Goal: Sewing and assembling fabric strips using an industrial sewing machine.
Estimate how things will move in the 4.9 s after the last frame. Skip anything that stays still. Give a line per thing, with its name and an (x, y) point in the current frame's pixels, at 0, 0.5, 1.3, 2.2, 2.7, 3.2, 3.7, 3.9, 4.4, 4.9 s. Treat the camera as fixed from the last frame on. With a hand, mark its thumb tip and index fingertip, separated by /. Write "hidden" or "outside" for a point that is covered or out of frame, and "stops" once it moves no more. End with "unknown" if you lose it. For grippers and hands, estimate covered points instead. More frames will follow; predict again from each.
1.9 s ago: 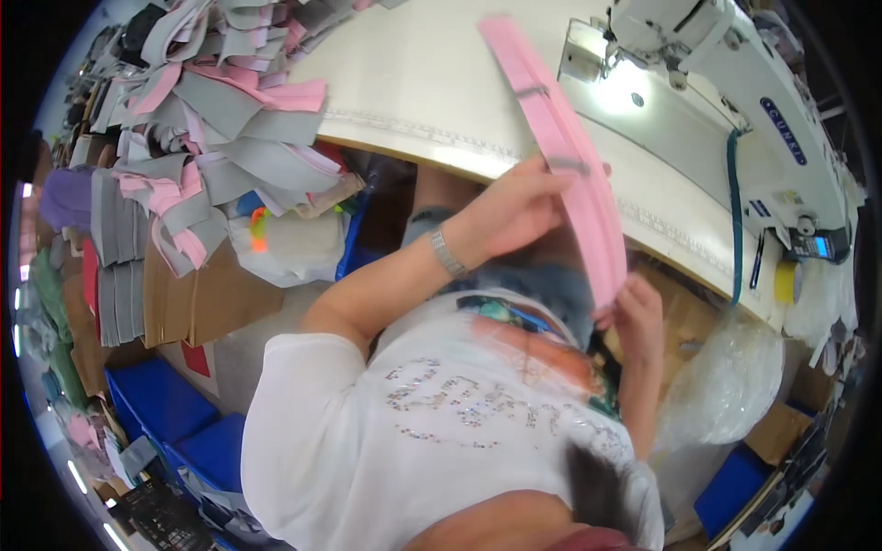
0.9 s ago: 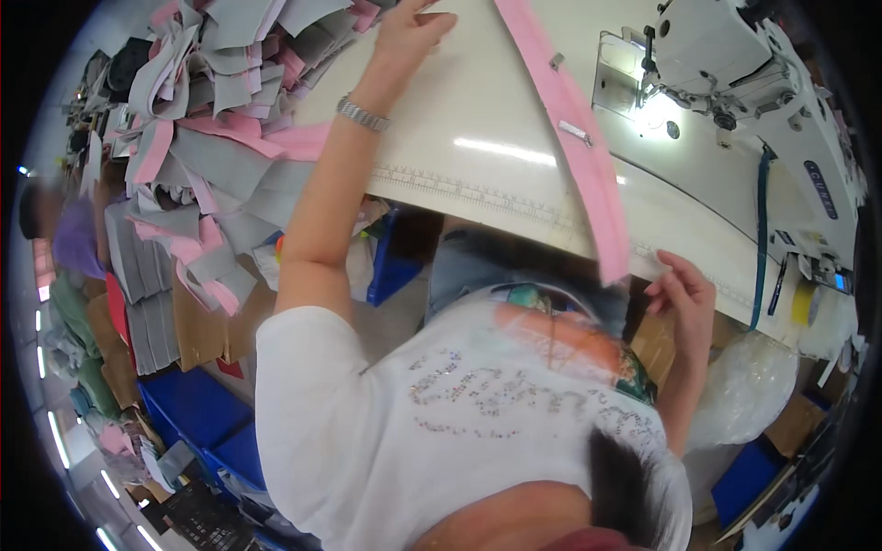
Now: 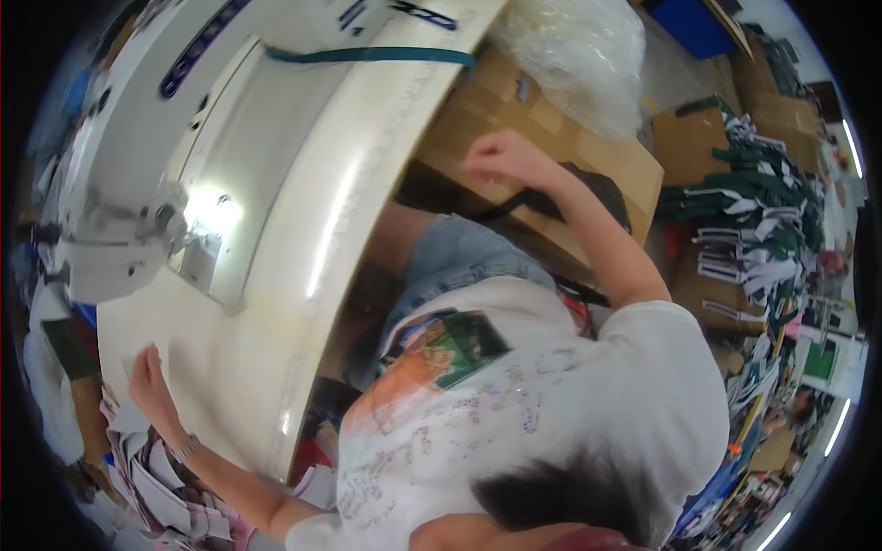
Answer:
large clear plastic bag of white strips: (579, 58) (585, 36) (591, 45) (607, 23) (668, 146) (621, 204) (612, 179) (609, 166) (602, 147) (607, 170)
small bundle of white strips: hidden hidden hidden hidden hidden hidden hidden hidden (562, 153) (449, 229)
left hand: (150, 351)/(151, 352) (525, 167)/(561, 121) (476, 62)/(481, 43) (531, 15)/(530, 7) (473, 146)/(485, 129) (530, 235)/(539, 221) (562, 124)/(529, 117) (567, 140)/(546, 136) (570, 149)/(560, 132) (392, 326)/(390, 275)
right hand: (465, 167)/(466, 172) (565, 85)/(580, 79) (595, 34)/(628, 26) outside (776, 148)/(761, 117) (710, 182)/(695, 170) (713, 178)/(690, 176) (706, 174)/(695, 170) (694, 194)/(685, 188) (652, 175)/(643, 157)

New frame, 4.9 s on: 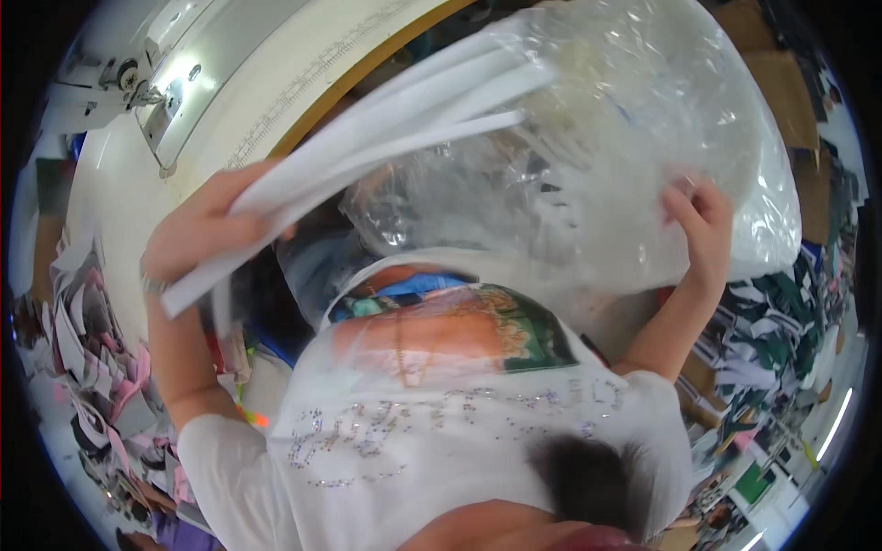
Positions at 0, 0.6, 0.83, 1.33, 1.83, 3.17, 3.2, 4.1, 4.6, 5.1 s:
large clear plastic bag of white strips: (613, 165) (621, 135) (621, 135) (621, 135) (621, 135) (647, 166) (657, 167) (638, 154) (631, 160) (638, 162)
small bundle of white strips: (365, 138) (242, 141) (264, 188) (336, 103) outside outside stops
left hand: (270, 228)/(308, 180) (303, 257)/(315, 204) (331, 319)/(340, 285) (314, 190)/(312, 137) (317, 5)/outside (639, 190)/(663, 131) (652, 189)/(675, 128) (681, 127)/(726, 81) (654, 123)/(691, 99) (648, 134)/(701, 96)
right hand: (665, 193)/(661, 170) (603, 126)/(614, 116) (399, 196)/(407, 148) (306, 110)/(304, 86) outside (338, 228)/(313, 214) (318, 233)/(292, 214) (699, 196)/(723, 189) (719, 208)/(725, 201) (710, 192)/(714, 186)

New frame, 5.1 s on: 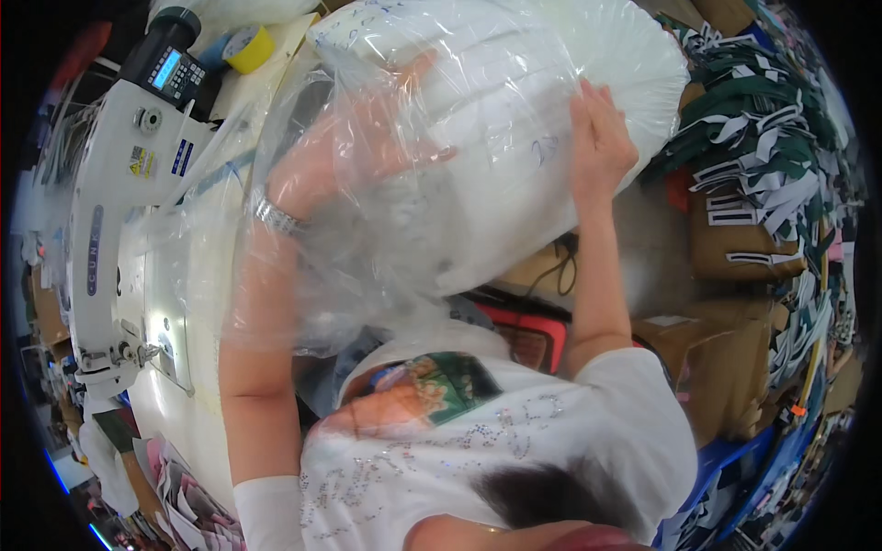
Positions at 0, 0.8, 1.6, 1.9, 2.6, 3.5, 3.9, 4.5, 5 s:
large clear plastic bag of white strips: (475, 152) (483, 150) (451, 140) (450, 152) (457, 129) (277, 267) stops
thick bundle of white strips: hidden (502, 70) (476, 93) (450, 111) (222, 367) (224, 316) (173, 267) (186, 239) (211, 215)
left hand: (435, 134)/(434, 53) (402, 116)/(406, 64) (437, 140)/(417, 65) (386, 177)/(376, 106) (277, 494)/(229, 461) (346, 335)/(324, 359) (260, 257)/(254, 274) (155, 206)/(165, 223) (150, 229)/(161, 235)
right hand: (572, 101)/(575, 91) (581, 38)/(588, 1) (587, 31)/(593, 10) (588, 31)/(596, 15) outside (283, 337)/(247, 287) (221, 256)/(185, 216) (209, 255)/(177, 210) (245, 353)/(202, 317)

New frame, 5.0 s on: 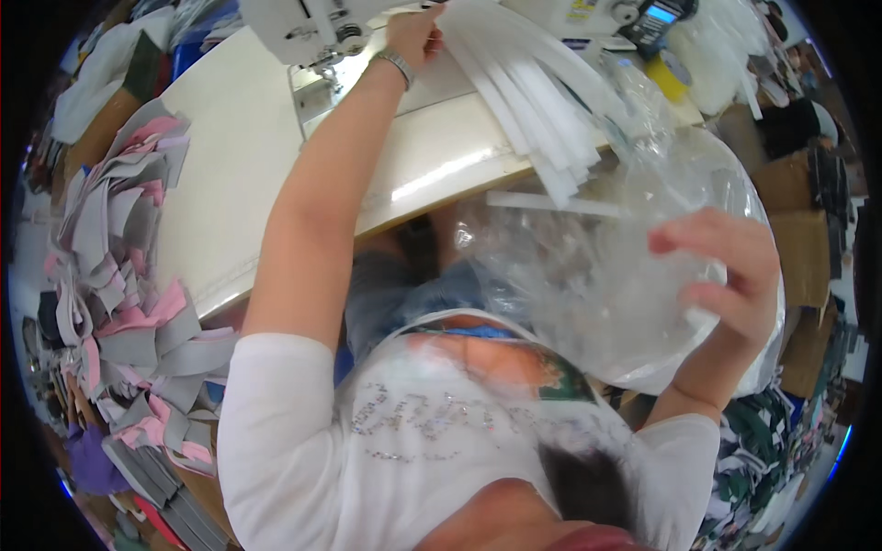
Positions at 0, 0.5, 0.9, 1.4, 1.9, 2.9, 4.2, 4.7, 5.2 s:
large clear plastic bag of white strips: (641, 262) (657, 269) (662, 277) (665, 278) (655, 275) (675, 285) (615, 218) stops
gray and lilac fabric piece: hidden hidden hidden hidden hidden hidden (90, 244) (90, 244) (155, 221)
left hand: (436, 7)/(433, 22) (466, 40)/(445, 34) (445, 63)/(439, 50) (494, 199)/(500, 180) (547, 314)/(561, 291) (547, 357)/(567, 358) (257, 182)/(246, 191) (172, 233)/(169, 224) (128, 213)/(125, 195)
right hand: (671, 333)/(658, 262) (752, 310)/(772, 305) (743, 276)/(760, 264) (725, 279)/(759, 240) (619, 370)/(630, 361) (586, 333)/(587, 310) (470, 173)/(436, 161) (204, 184)/(229, 183) (191, 233)/(192, 223)

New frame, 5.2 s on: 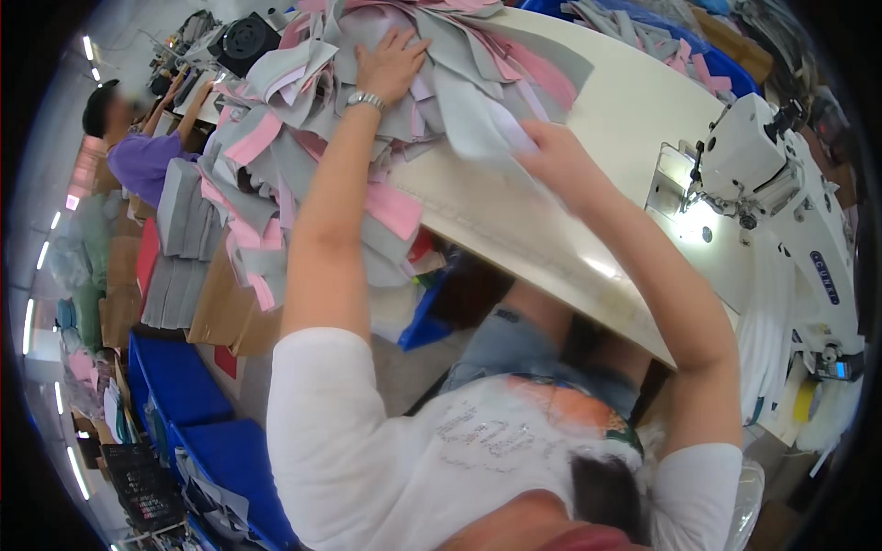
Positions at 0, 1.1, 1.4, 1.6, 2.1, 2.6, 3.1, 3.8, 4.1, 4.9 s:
gray and lilac fabric piece: (482, 117) (545, 228) (592, 228) (606, 228) (605, 219) (605, 219) (605, 219) (598, 215) (608, 222) (602, 221)
single white strip: hidden hidden hidden hidden (790, 306) (770, 369) (613, 214) (598, 207) (609, 218) (602, 215)
left hand: (421, 60)/(429, 44) (520, 258)/(552, 242) (567, 253)/(589, 253) (592, 250)/(606, 251) (735, 352)/(765, 328) (741, 356)/(748, 348) (535, 188)/(572, 180) (638, 258)/(641, 251) (639, 260)/(646, 257) (634, 263)/(646, 261)
right hand: (502, 166)/(501, 154) (603, 306)/(596, 276) (626, 315)/(633, 289) (743, 305)/(757, 293) (789, 334)/(798, 325) (802, 481)/(812, 462) (679, 282)/(677, 259) (729, 310)/(735, 289) (703, 295)/(711, 270) (691, 298)/(693, 283)

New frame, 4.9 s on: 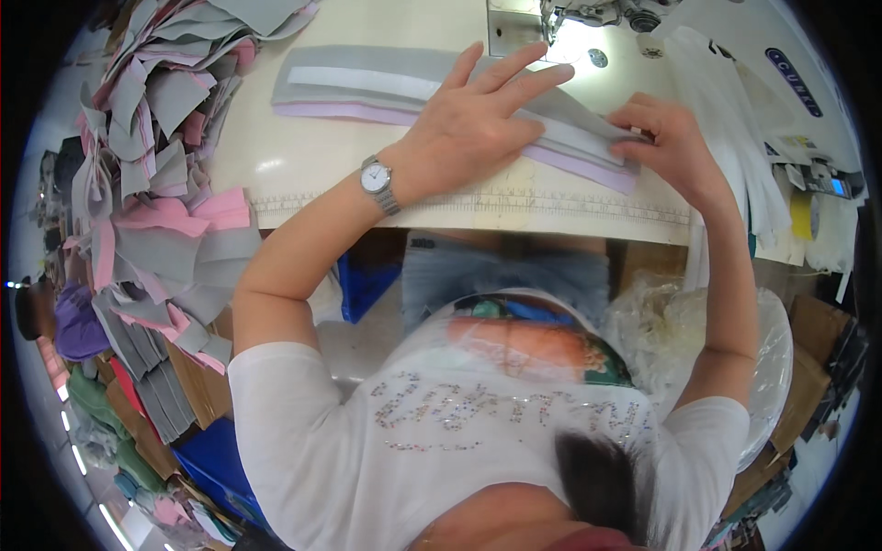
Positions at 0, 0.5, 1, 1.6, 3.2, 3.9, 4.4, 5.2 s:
gray and lilac fabric piece: (462, 103) (434, 92) (411, 77) (416, 81) (394, 51) (387, 36) (390, 38) (382, 27)
single white strip: (455, 99) (426, 93) (405, 75) (414, 84) (396, 53) (389, 35) (392, 33) (368, 43)
left hand: (521, 136)/(536, 128) (498, 126)/(513, 116) (536, 103)/(553, 75) (530, 134)/(554, 124) (517, 86)/(543, 75) (522, 54)/(541, 50) (529, 43)/(531, 33) (518, 34)/(521, 28)
right hand: (620, 150)/(615, 130) (623, 150)/(601, 134) (618, 131)/(598, 95) (598, 149)/(586, 133) (594, 101)/(563, 74) (588, 90)/(568, 74) (588, 76)/(567, 63) (679, 138)/(671, 105)

